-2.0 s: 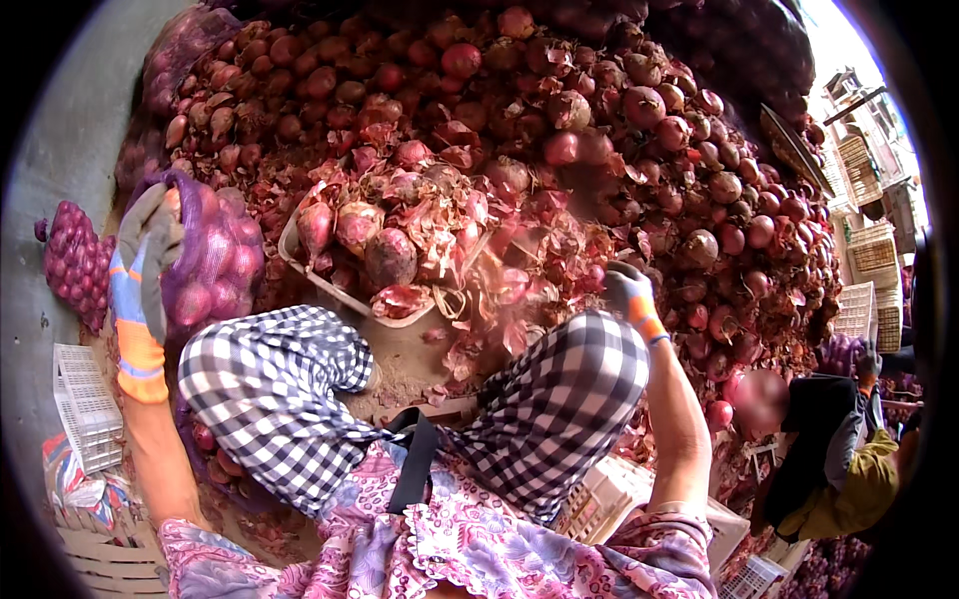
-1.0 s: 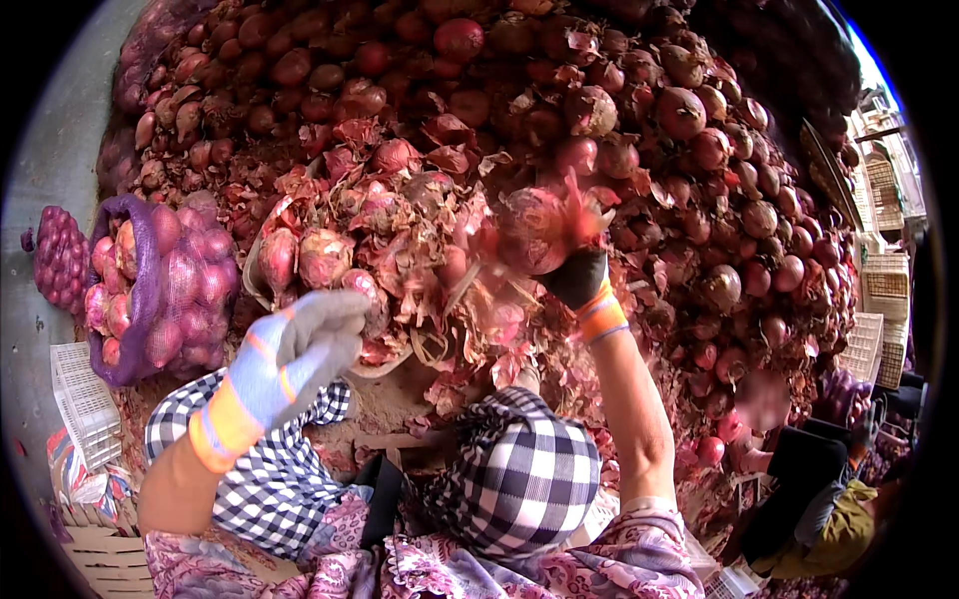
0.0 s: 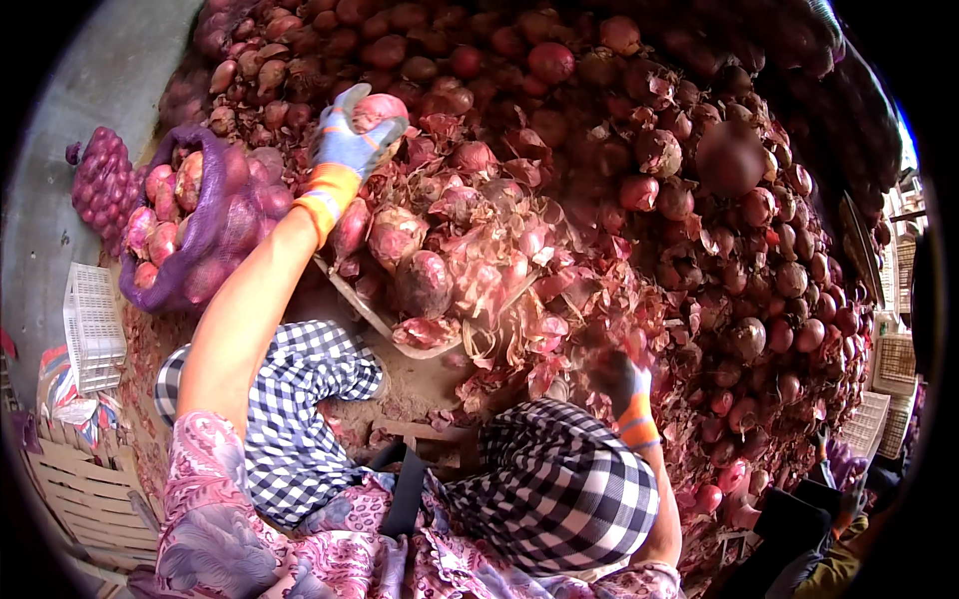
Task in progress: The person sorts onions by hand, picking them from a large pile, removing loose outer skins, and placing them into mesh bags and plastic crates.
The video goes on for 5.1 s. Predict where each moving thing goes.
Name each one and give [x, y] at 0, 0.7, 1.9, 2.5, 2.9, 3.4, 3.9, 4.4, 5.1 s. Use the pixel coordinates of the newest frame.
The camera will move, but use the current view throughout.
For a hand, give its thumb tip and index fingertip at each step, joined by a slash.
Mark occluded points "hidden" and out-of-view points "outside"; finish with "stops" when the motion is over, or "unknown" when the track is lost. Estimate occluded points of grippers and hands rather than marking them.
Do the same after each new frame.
glossy red onion: [638, 193] [646, 183] [615, 313] [573, 337] [556, 334] [520, 348] [518, 328] [685, 353] [558, 346]
small red onion: hidden hidden [615, 211] [615, 211] [585, 190] [523, 153] hidden hidden hidden
left hand: [397, 124]/[367, 89] [442, 167]/[446, 136] [562, 249]/[562, 241] [542, 314]/[554, 318] [530, 319]/[541, 326] [513, 331]/[529, 341] [500, 302]/[520, 306] [566, 297]/[565, 292] [529, 303]/[545, 317]
right hand: [614, 357]/[607, 351] [628, 205]/[658, 198] [596, 339]/[603, 283] [579, 298]/[578, 292] [595, 227]/[601, 202] [523, 140]/[523, 128] [490, 187]/[488, 147] [661, 350]/[655, 323] [765, 332]/[793, 334]

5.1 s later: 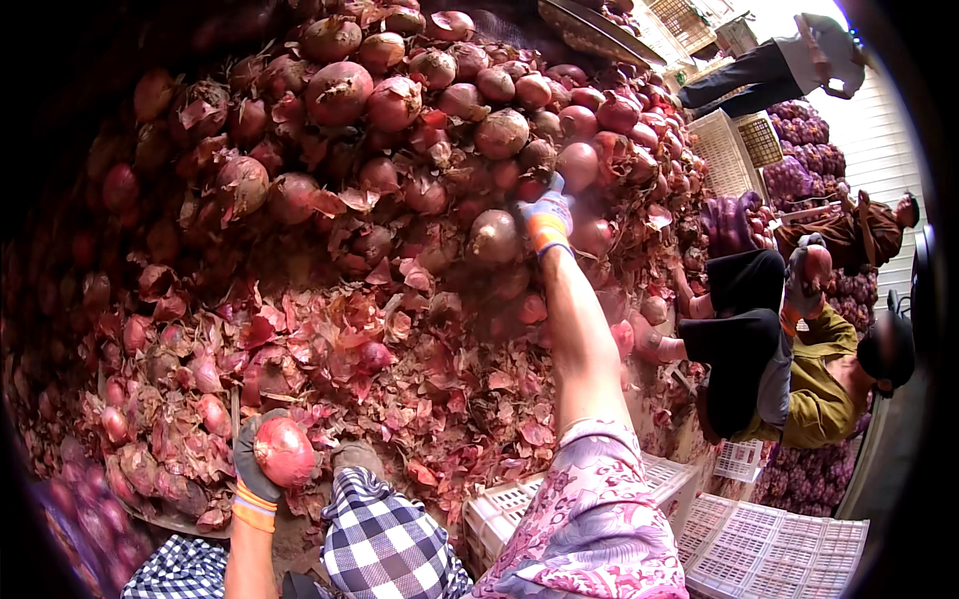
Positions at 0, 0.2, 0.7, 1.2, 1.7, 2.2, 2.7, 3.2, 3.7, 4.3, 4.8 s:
glossy red onion: [283, 451] [291, 447] [267, 416] [378, 453] [654, 546] hidden hidden hidden hidden hidden hidden
pink-purple onion: [532, 192] [533, 204] [462, 380] [409, 491] [633, 586] hidden hidden hidden hidden hidden hidden
brown-skinned onion: [493, 235] [493, 235] [493, 235] [493, 235] [493, 235] [493, 235] [493, 235] [461, 283] [331, 413] [351, 441] [295, 438]
left hand: [249, 420]/[273, 416] [253, 417]/[284, 412] [223, 391]/[254, 361] [366, 428]/[377, 411] [148, 398]/[168, 379] [153, 417]/[172, 393] [226, 431]/[222, 413] [278, 426]/[277, 406] [343, 428]/[315, 368] [295, 408]/[297, 383] [251, 393]/[297, 376]
right hand: [519, 204]/[558, 176] [518, 204]/[562, 201] [498, 329]/[460, 338] [406, 463]/[385, 436] [651, 563]/[643, 542] [639, 556]/[628, 555] [520, 414]/[522, 391] [470, 299]/[463, 259] [375, 372]/[349, 362] [385, 425]/[362, 371] [330, 456]/[328, 420]

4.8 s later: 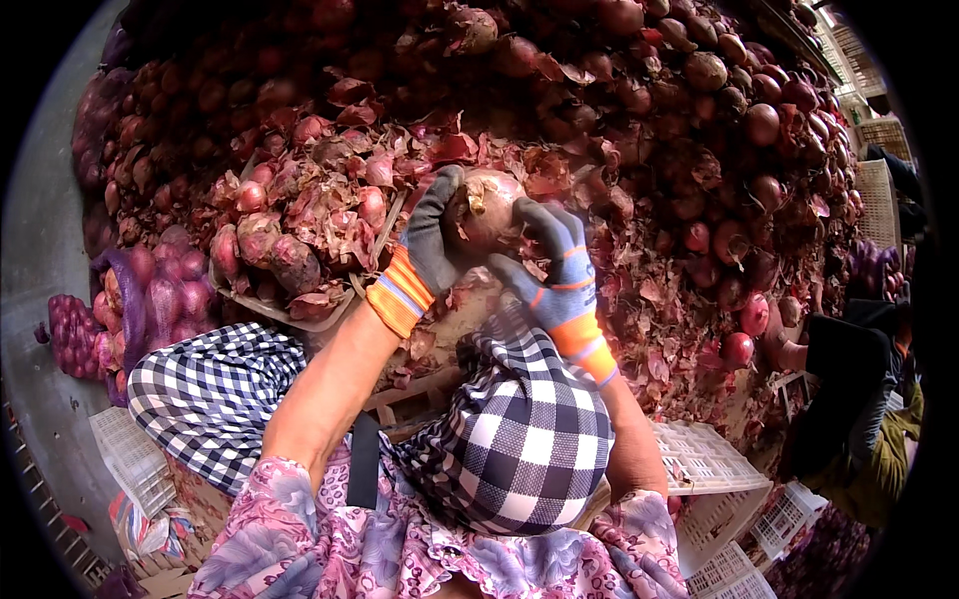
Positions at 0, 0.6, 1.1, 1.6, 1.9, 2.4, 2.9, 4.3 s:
brown-skinned onion: [485, 210] [495, 207] [489, 206] [526, 253] [531, 272] [551, 245] [549, 255] hidden
heap of dry onion skins: [517, 172] [517, 172] [517, 172] [517, 172] [517, 172] [517, 172] [517, 172] [503, 207]
left hand: [446, 170]/[496, 177] [450, 169]/[486, 171] [446, 172]/[453, 161] [485, 201]/[501, 198] [533, 265]/[543, 214] [537, 248]/[539, 191] [510, 211]/[520, 200] [415, 231]/[432, 229]
right hand: [503, 254]/[527, 206] [520, 264]/[525, 246] [514, 240]/[512, 255] [563, 250]/[543, 216] [554, 234]/[533, 215] [576, 230]/[555, 209] [533, 278]/[557, 202] [643, 219]/[668, 246]

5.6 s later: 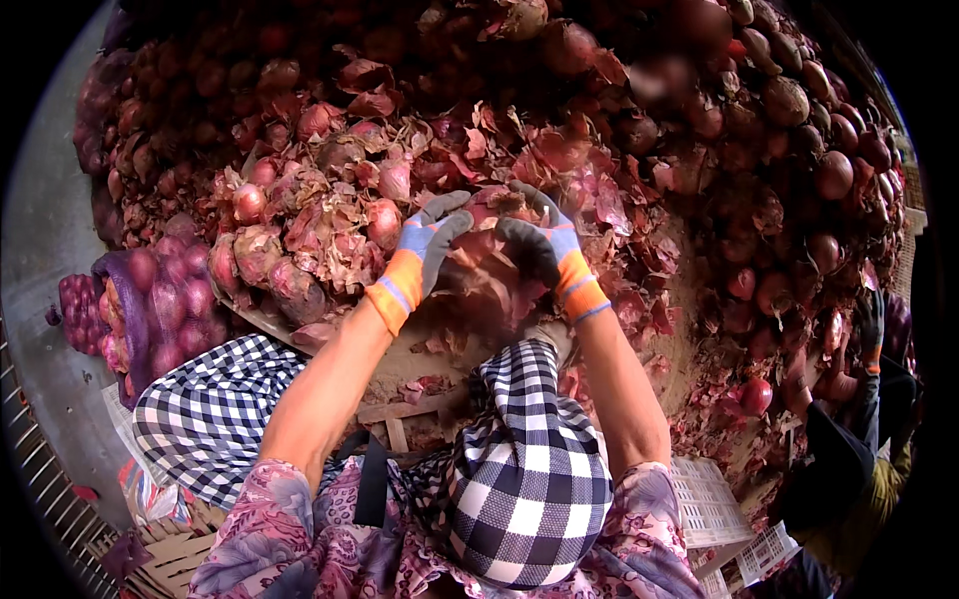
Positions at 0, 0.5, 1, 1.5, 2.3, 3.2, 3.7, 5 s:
large deep-red onion: [489, 247] [500, 245] [535, 272] [473, 252] [501, 272] [487, 276] [490, 301] [492, 234]
left hand: [468, 216]/[465, 195] [440, 220]/[490, 212] [491, 218]/[517, 218] [471, 262]/[497, 206] [460, 231]/[494, 201] [430, 235]/[466, 219] [430, 254]/[472, 243] [429, 196]/[499, 190]
right hand: [506, 226]/[513, 189] [565, 248]/[590, 215] [539, 297]/[587, 207] [520, 310]/[506, 272] [533, 292]/[543, 198] [578, 272]/[582, 226] [578, 278]/[584, 254] [533, 334]/[522, 315]

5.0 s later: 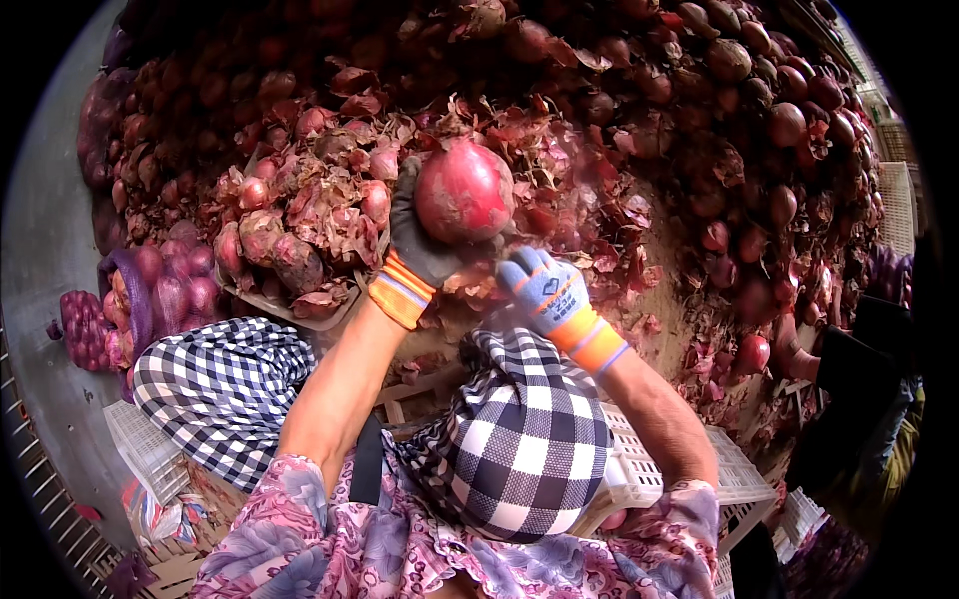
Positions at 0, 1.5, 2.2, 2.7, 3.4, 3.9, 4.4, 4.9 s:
large deep-red onion: [463, 193] [682, 487] hidden hidden hidden hidden hidden hidden
heap of dry onion skins: [532, 172] [532, 172] [532, 172] [496, 204] [510, 194] [505, 147] [419, 100] [261, 210]
left hand: [406, 163]/[466, 156] [420, 219]/[428, 213] [416, 268]/[423, 286] [412, 228]/[425, 239] [415, 221]/[426, 218] [472, 125]/[470, 163] [399, 99]/[414, 101] [209, 210]/[224, 221]
right hand: [512, 286]/[499, 268] [693, 497]/[703, 494] [669, 340]/[667, 329] [619, 276]/[592, 274] [606, 181]/[603, 197] [545, 132]/[557, 159] [445, 106]/[434, 99] [248, 192]/[264, 152]

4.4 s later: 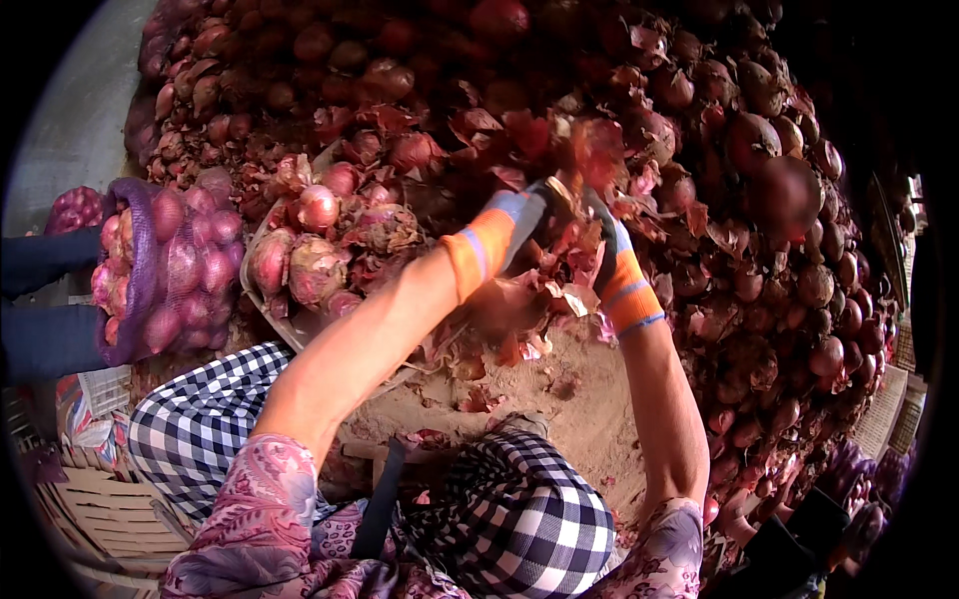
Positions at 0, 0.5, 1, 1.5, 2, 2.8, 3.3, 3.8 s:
large pale dusty onion: [647, 138] [647, 138] [647, 138] [647, 138] [623, 166] [613, 162] stops
heap of dry onion skins: [557, 202] [346, 268] [392, 273] [407, 242] stops
left hand: [539, 190]/[550, 198] [276, 220]/[287, 234] [361, 182]/[361, 167] [343, 215]/[339, 203] [351, 225]/[351, 198] [341, 215]/[341, 210] [358, 201]/[346, 188] [344, 217]/[346, 190]
right hand: [572, 214]/[562, 195] [326, 205]/[359, 158] [348, 195]/[391, 115] [572, 156]/[575, 123] [596, 252]/[586, 208] [431, 176]/[439, 145] [561, 202]/[560, 183] [501, 134]/[518, 101]

